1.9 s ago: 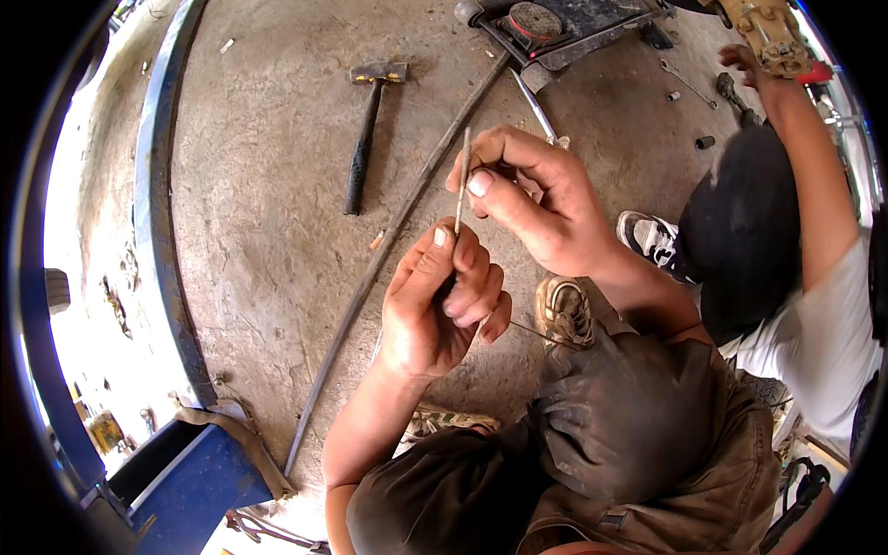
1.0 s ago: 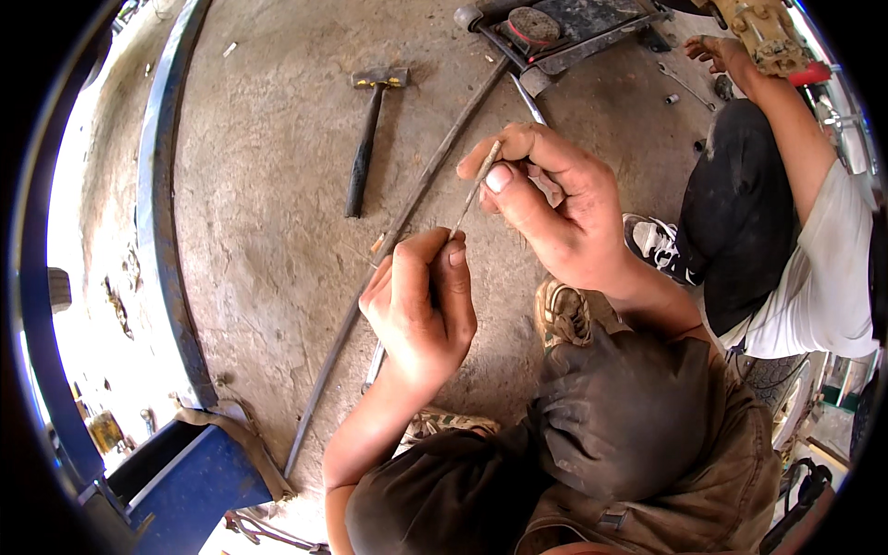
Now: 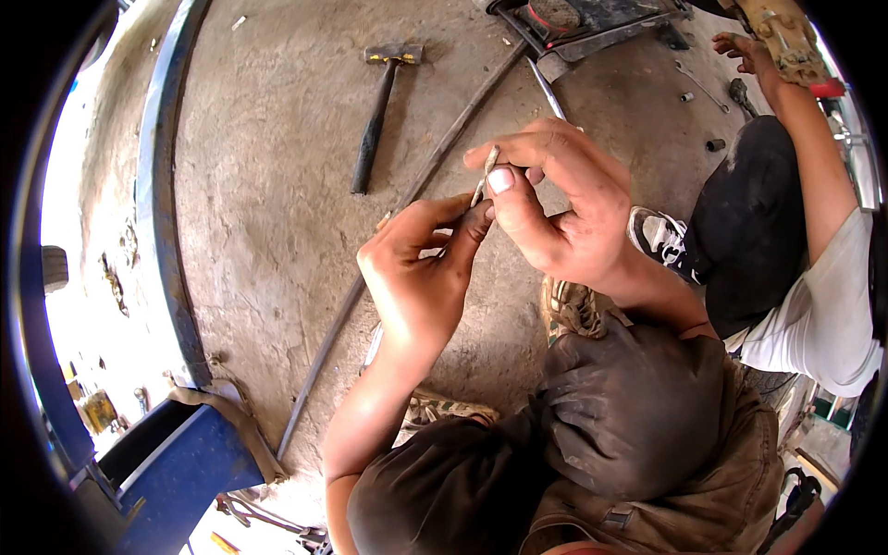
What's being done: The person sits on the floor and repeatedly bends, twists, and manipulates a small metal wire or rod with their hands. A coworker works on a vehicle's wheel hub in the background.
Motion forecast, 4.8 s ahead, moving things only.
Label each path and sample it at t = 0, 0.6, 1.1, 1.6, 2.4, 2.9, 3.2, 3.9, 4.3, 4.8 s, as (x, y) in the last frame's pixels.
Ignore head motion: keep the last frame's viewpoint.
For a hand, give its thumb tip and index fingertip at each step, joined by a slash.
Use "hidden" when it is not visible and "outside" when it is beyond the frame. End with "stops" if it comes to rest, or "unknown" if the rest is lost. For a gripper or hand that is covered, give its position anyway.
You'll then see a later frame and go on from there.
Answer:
thin bent metal wire: (475, 200) (464, 201) (465, 197) (475, 194) (490, 227) (496, 227) (516, 240) (505, 206) (495, 206) (494, 198)
left hand: (481, 213)/(465, 202) (481, 209)/(476, 215) (470, 209)/(481, 212) (477, 207)/(504, 223) (475, 229)/(483, 288) (485, 228)/(497, 289) (509, 245)/(539, 257) (504, 227)/(508, 223) (509, 226)/(496, 229) (500, 216)/(490, 233)
right hand: (505, 164)/(489, 160) (468, 172)/(464, 170) (475, 167)/(471, 171) (482, 157)/(476, 158) (492, 196)/(479, 190) (495, 193)/(485, 187) (516, 192)/(498, 198) (524, 171)/(511, 166) (521, 169)/(508, 171) (503, 168)/(499, 168)

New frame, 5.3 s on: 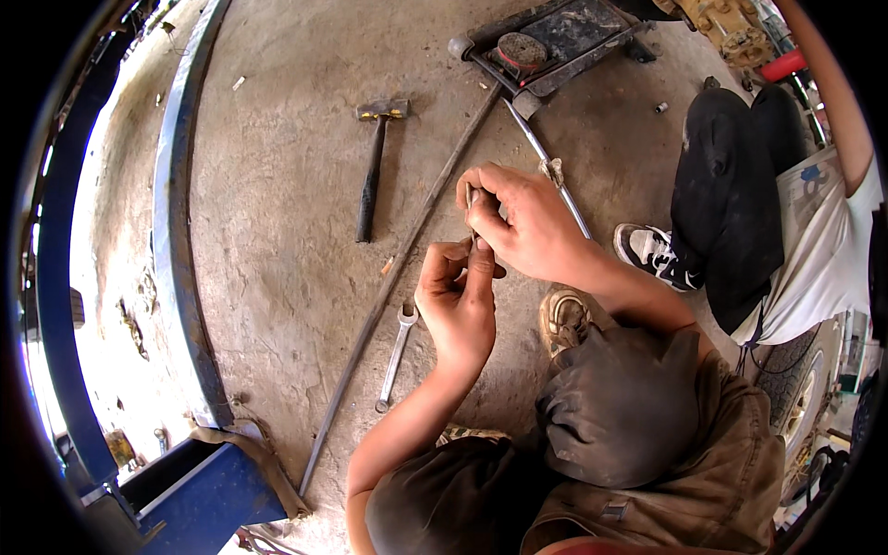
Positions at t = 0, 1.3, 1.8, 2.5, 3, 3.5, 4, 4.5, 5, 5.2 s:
thin bent metal wire: (473, 233) (472, 232) (476, 237) (448, 220) (440, 210) (456, 219) (447, 212) (459, 221) (461, 236) (460, 241)
left hand: (482, 244)/(478, 258) (476, 250)/(483, 247) (477, 249)/(487, 248) (448, 233)/(466, 230) (438, 225)/(456, 233) (449, 231)/(467, 245) (440, 224)/(465, 232) (449, 237)/(469, 242) (451, 245)/(468, 261) (452, 249)/(467, 268)
right hand: (472, 200)/(472, 199) (480, 207)/(484, 197) (481, 201)/(475, 200) (459, 195)/(448, 194) (445, 187)/(439, 182) (455, 189)/(445, 195) (450, 186)/(438, 194) (460, 193)/(450, 198) (460, 202)/(447, 211) (458, 210)/(443, 219)

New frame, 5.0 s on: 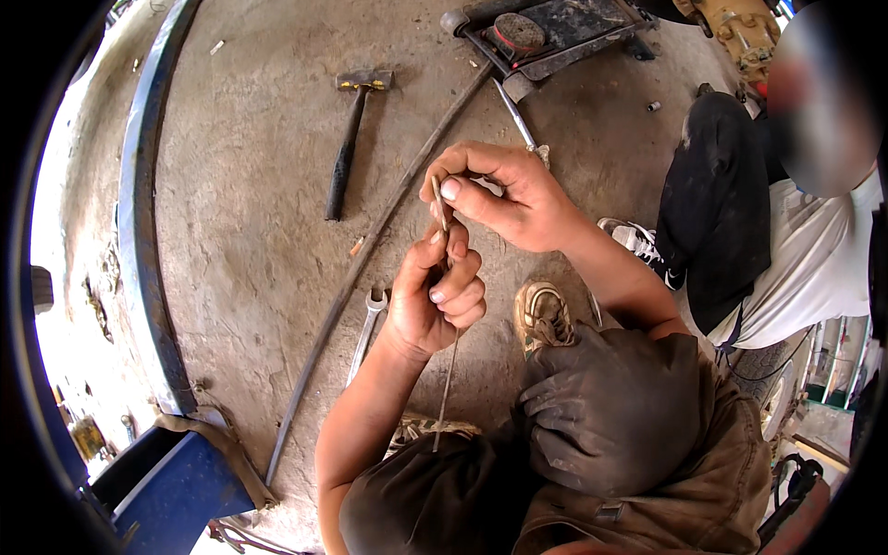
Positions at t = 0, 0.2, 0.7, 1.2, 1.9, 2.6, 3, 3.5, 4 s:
thin bent metal wire: (444, 222) (442, 228) (446, 234) (469, 234) (459, 241) (457, 232) (451, 226) (464, 219) (467, 237)
left hand: (432, 232)/(450, 251) (433, 237)/(448, 259) (435, 245)/(449, 273) (457, 238)/(476, 266) (441, 255)/(466, 274) (444, 239)/(462, 250) (436, 236)/(459, 244) (452, 231)/(472, 246) (455, 249)/(465, 268)
right hand: (447, 184)/(431, 193) (443, 193)/(426, 202) (442, 198)/(435, 215) (471, 200)/(452, 213) (467, 203)/(449, 217) (460, 193)/(457, 210) (460, 195)/(450, 204) (464, 194)/(459, 200) (480, 203)/(463, 213)

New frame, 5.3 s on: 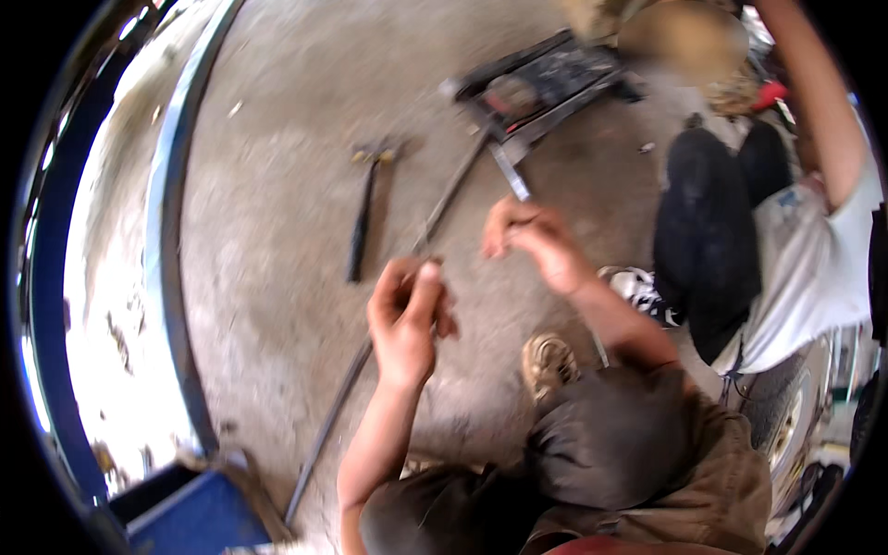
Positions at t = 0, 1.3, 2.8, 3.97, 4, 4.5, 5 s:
thin bent metal wire: (420, 253) (446, 272) (442, 270) (455, 270) stops
left hand: (426, 271)/(435, 272) (447, 282)/(441, 288) (446, 278)/(443, 286) (454, 280)/(455, 289) stops
right hand: (503, 236)/(494, 248) (450, 250)/(444, 247) (451, 253)/(449, 251) (458, 250)/(449, 251) (459, 250)/(450, 251) (466, 258)/(462, 265) (467, 260)/(462, 271)

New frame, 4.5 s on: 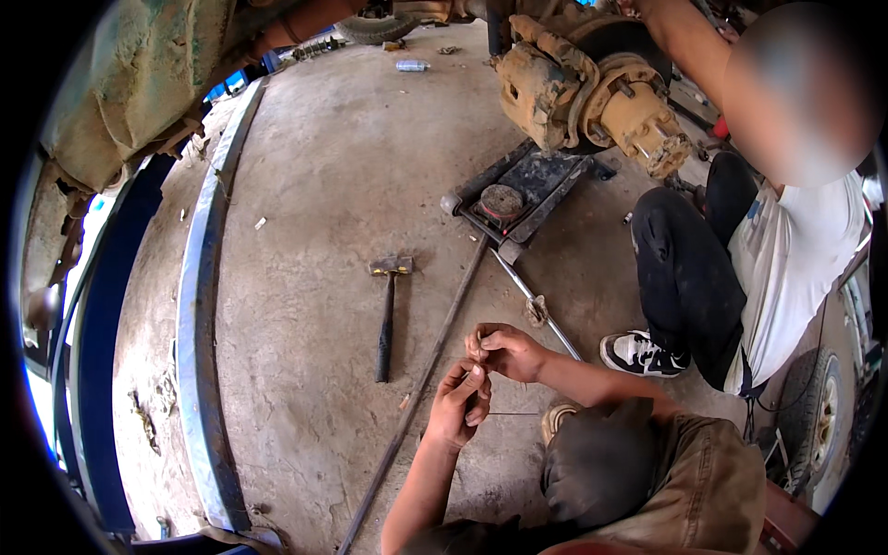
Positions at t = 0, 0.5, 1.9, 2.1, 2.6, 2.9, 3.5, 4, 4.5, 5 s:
thin bent metal wire: (480, 361) (479, 357) (473, 363) (474, 366) (467, 374) (468, 374) (473, 365) (475, 365) (442, 306) (341, 269)
left hand: (477, 368)/(478, 373) (476, 363)/(480, 368) (478, 373)/(475, 378) (479, 374)/(475, 380) (481, 374)/(474, 380) (481, 375)/(476, 381) (478, 374)/(475, 378) (483, 373)/(481, 377) (444, 313)/(444, 321) (343, 281)/(332, 279)
right hand: (484, 343)/(482, 349) (485, 345)/(482, 354) (474, 349)/(468, 343) (472, 350)/(469, 344) (468, 357)/(471, 354) (470, 356)/(472, 354) (472, 351)/(468, 352) (476, 351)/(471, 349) (444, 286)/(443, 283) (393, 252)/(392, 241)

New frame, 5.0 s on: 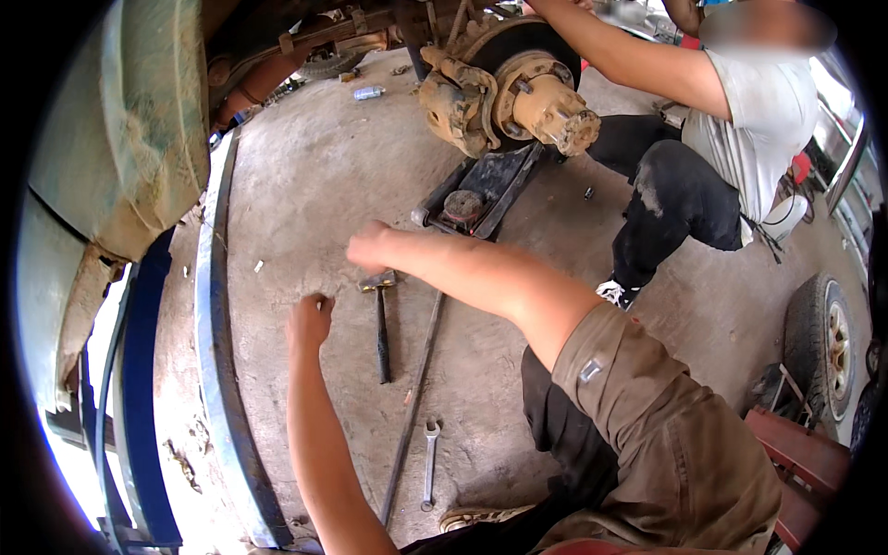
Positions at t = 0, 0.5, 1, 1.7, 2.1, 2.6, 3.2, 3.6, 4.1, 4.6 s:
thin bent metal wire: (330, 293) (348, 341) (333, 321) (344, 290) (343, 288) (340, 284) (336, 275) (340, 273) (331, 293) (331, 309)
left hand: (333, 302)/(325, 302) (350, 349)/(341, 360) (333, 321)/(339, 334) (350, 289)/(354, 294) (351, 285)/(357, 289) (338, 285)/(348, 287) (335, 277)/(343, 281) (333, 282)/(342, 288) (331, 300)/(336, 302) (331, 315)/(333, 318)
right hand: (369, 270)/(368, 262) (358, 336)/(359, 335) (338, 314)/(339, 315) (347, 282)/(352, 277) (348, 276)/(353, 273) (334, 268)/(334, 277) (334, 261)/(332, 267) (328, 270)/(329, 273) (343, 264)/(351, 273) (336, 308)/(336, 299)

